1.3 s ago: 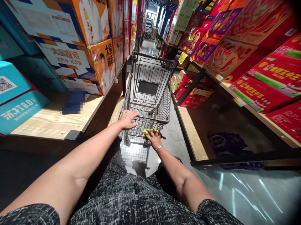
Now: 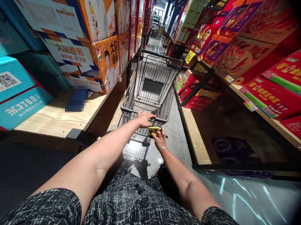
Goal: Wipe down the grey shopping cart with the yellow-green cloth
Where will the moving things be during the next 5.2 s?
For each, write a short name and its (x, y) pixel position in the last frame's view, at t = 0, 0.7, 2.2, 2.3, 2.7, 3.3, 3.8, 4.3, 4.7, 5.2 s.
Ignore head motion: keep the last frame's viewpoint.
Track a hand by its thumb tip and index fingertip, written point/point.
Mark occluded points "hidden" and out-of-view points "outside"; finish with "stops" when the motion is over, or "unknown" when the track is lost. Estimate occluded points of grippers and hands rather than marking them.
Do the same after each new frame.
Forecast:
grey wire shopping cart: (150, 97) (149, 97) (155, 100) (156, 101) (163, 101) (165, 102) (165, 103) (166, 102) (169, 104) (168, 107)
yellow-green cloth: (155, 129) (172, 111) (157, 116) (157, 115) (144, 131) (151, 118) (175, 108) (147, 121) (136, 134) (146, 120)
left hand: (151, 124)/(156, 118) (149, 122)/(155, 118) (148, 117)/(146, 119) (148, 117)/(148, 118) (145, 112)/(145, 120) (142, 116)/(144, 118) (138, 115)/(143, 113) (143, 110)/(142, 120) (137, 109)/(138, 117) (133, 107)/(133, 118)
right hand: (155, 136)/(150, 134) (174, 120)/(175, 110) (165, 119)/(158, 113) (163, 120)/(157, 114) (146, 135)/(141, 133) (153, 122)/(147, 119) (181, 113)/(175, 107) (147, 127)/(142, 123) (139, 136)/(135, 135) (146, 124)/(140, 122)

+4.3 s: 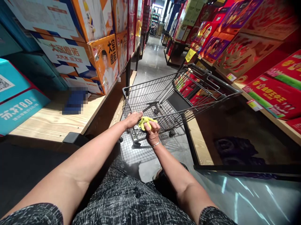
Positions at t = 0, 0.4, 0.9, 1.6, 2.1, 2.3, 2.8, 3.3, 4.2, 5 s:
grey wire shopping cart: (167, 103) (169, 104) (169, 108) (173, 113) (173, 112) (174, 113) (174, 114) (173, 116) (175, 115) (175, 115)
yellow-green cloth: (147, 122) (136, 135) (146, 121) (153, 128) (149, 133) (147, 137) (139, 116) (171, 124) (146, 141) (155, 134)
left hand: (143, 111)/(142, 121) (137, 110)/(137, 119) (132, 108)/(133, 119) (132, 113)/(133, 118) (140, 131)/(136, 122) (139, 130)/(136, 121) (134, 128)/(134, 121) (134, 125)/(134, 117) (145, 114)/(146, 116) (153, 115)/(154, 116)
right hand: (147, 128)/(142, 125) (139, 137)/(135, 136) (146, 126)/(140, 124) (154, 132)/(148, 129) (152, 138)/(146, 135) (152, 139)/(146, 139) (145, 122)/(139, 114) (176, 130)/(169, 127) (145, 143)/(142, 143) (154, 139)/(149, 135)

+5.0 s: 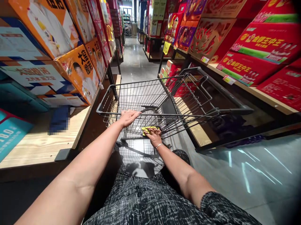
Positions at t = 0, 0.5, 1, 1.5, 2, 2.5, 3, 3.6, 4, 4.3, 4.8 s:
grey wire shopping cart: (160, 108) (157, 107) (159, 108) (157, 109) (156, 107) (153, 109) (154, 108) (153, 108) (156, 107) (154, 106) (153, 107)
yellow-green cloth: (149, 130) (169, 111) (137, 112) (175, 115) (147, 135) (170, 113) (152, 135) (193, 118) (154, 135) (188, 122) (194, 113)
left hand: (139, 113)/(142, 114) (135, 110)/(140, 111) (133, 107)/(133, 102) (128, 106)/(129, 101) (138, 109)/(142, 112) (135, 108)/(140, 111) (138, 108)/(141, 111) (156, 110)/(157, 112) (156, 110)/(157, 114) (156, 111)/(157, 112) (157, 113)/(157, 112)
right hand: (149, 135)/(144, 133) (173, 119)/(167, 111) (140, 116)/(132, 111) (182, 120)/(175, 113) (148, 137)/(145, 138) (176, 118)/(171, 111) (155, 137)/(150, 136) (193, 126)/(190, 117) (158, 137)/(154, 137) (192, 126)/(187, 121) (194, 118)/(189, 112)

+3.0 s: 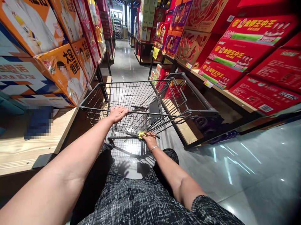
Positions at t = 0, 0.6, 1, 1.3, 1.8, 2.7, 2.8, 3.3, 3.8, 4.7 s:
grey wire shopping cart: (143, 109) (143, 109) (145, 107) (144, 107) (142, 108) (143, 109) (144, 107) (143, 106) (134, 105) (133, 107)
yellow-green cloth: (142, 135) (179, 117) (145, 135) (175, 121) (179, 112) (200, 109) (199, 110) (170, 112) (147, 91) (154, 95)
left hand: (128, 109)/(131, 112) (146, 110)/(147, 112) (145, 110)/(147, 114) (145, 111)/(147, 112) (146, 113)/(146, 113) (148, 118)/(147, 113) (147, 115)/(147, 113) (141, 108)/(139, 102) (119, 103)/(130, 100) (117, 105)/(120, 100)
right hand: (146, 137)/(141, 136) (180, 124)/(176, 116) (149, 137)/(145, 137) (179, 124)/(174, 120) (180, 117)/(175, 111) (209, 116)/(200, 107) (207, 118)/(200, 108) (180, 118)/(170, 109) (146, 99)/(142, 85) (153, 94)/(152, 92)

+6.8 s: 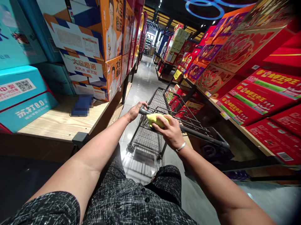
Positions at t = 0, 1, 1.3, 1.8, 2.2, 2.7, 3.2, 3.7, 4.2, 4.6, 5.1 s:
grey wire shopping cart: (162, 117) (160, 115) (155, 116) (154, 114) (161, 112) (164, 114) (160, 113) (159, 115) (160, 121) (160, 127) (153, 129)
yellow-green cloth: (158, 120) (204, 133) (195, 130) (166, 124) (168, 107) (174, 119) (172, 118) (162, 117) (153, 119) (150, 117) (144, 89)
left hand: (142, 100)/(148, 106) (160, 121)/(157, 113) (151, 110)/(148, 106) (149, 105)/(142, 96) (148, 107)/(146, 106) (137, 104)/(138, 98) (140, 103)/(136, 95) (141, 98)/(128, 85) (145, 104)/(132, 91) (139, 104)/(132, 93) (137, 104)/(132, 95)
right hand: (159, 127)/(152, 124) (209, 141)/(202, 130) (194, 138)/(195, 132) (166, 130)/(166, 121) (165, 116)/(165, 106) (180, 123)/(174, 118) (176, 123)/(174, 118) (167, 123)/(165, 117) (153, 122)/(153, 118) (149, 120)/(148, 115) (149, 95)/(146, 90)

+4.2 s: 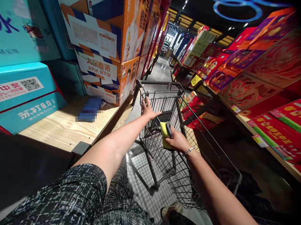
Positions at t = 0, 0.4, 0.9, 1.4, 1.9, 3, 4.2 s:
grey wire shopping cart: (174, 137) (174, 145) (165, 146) (166, 141) (168, 136) (170, 136) (170, 135)
yellow-green cloth: (166, 134) (163, 132) (160, 97) (150, 132) (169, 107) (166, 133) hidden
left hand: (159, 114)/(146, 97) (151, 112)/(145, 99) (149, 113)/(145, 101) unknown
right hand: (167, 139)/(167, 133) (162, 136)/(161, 128) (165, 104)/(162, 98) (156, 133)/(153, 132) (170, 113)/(170, 107) (168, 137)/(168, 132) unknown

